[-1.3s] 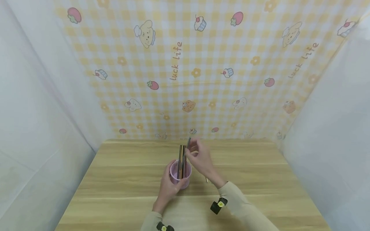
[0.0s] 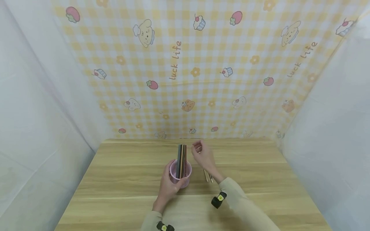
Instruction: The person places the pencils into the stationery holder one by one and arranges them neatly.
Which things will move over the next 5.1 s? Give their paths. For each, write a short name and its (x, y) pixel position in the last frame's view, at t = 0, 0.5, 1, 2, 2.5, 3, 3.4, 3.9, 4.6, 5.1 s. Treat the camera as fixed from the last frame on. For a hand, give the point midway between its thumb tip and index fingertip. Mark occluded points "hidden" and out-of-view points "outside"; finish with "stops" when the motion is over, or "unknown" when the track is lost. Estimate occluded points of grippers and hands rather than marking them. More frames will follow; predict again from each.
gray-green pencil: (210, 163) (210, 163) (210, 163) (210, 163) (210, 163) (210, 164) (211, 164) (212, 164) (210, 156) (205, 148)
right hand: (191, 147) (203, 137) (205, 134) (204, 148) (205, 153) (207, 156) (207, 156) (207, 153) (207, 143) (205, 135)

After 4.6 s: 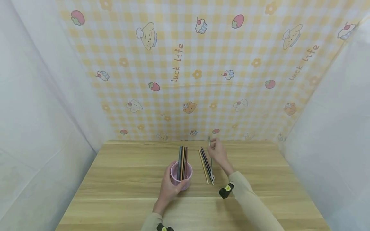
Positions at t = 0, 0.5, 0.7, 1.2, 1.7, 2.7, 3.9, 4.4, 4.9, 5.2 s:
gray-green pencil: (211, 158) (206, 150) (204, 147) (195, 147) (188, 159) (185, 165) stops
right hand: (208, 145) (206, 137) (205, 135) (197, 137) (186, 150) (193, 153) (206, 141) (204, 149) (205, 155) (207, 158)

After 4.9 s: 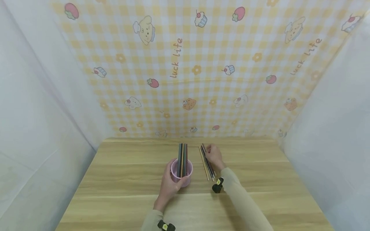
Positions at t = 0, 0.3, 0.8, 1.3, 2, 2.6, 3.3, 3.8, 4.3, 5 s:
red pencil: (209, 160) (211, 161) (213, 160) (213, 154) (204, 146) (196, 143) (191, 151) (189, 157) (187, 161) (187, 161)
right hand: (205, 152) (207, 154) (208, 154) (209, 145) (202, 137) (195, 137) (190, 145) (187, 151) (189, 152) (203, 140)

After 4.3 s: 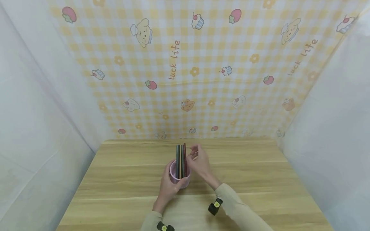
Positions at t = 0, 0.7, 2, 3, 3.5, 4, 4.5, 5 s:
black striped pencil: (207, 164) (207, 164) (207, 164) (209, 164) (210, 159) (208, 152) (203, 141) (197, 140)
right hand: (187, 154) (202, 141) (202, 150) (204, 157) (205, 149) (206, 138) (202, 130) (198, 130)

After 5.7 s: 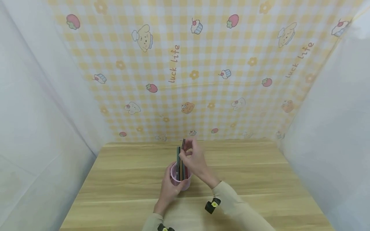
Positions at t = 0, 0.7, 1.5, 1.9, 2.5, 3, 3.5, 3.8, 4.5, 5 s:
black striped pencil: (181, 158) (176, 166) stops
right hand: (181, 149) (173, 159) (192, 148) (200, 142) (202, 147) (202, 155) (205, 161) (205, 161) (204, 151) (205, 146)

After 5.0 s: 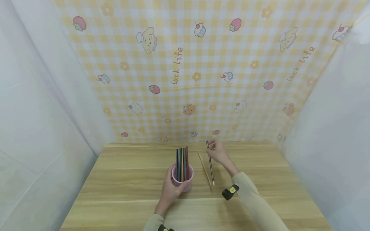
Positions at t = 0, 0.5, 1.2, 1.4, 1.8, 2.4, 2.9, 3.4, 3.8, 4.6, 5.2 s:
black striped pencil: (210, 163) (205, 157) (188, 157) (185, 161) (182, 166) stops
right hand: (206, 148) (203, 143) (189, 144) (185, 148) (181, 155) (181, 157) (191, 150) (198, 150) (200, 152) (201, 159) (202, 163)

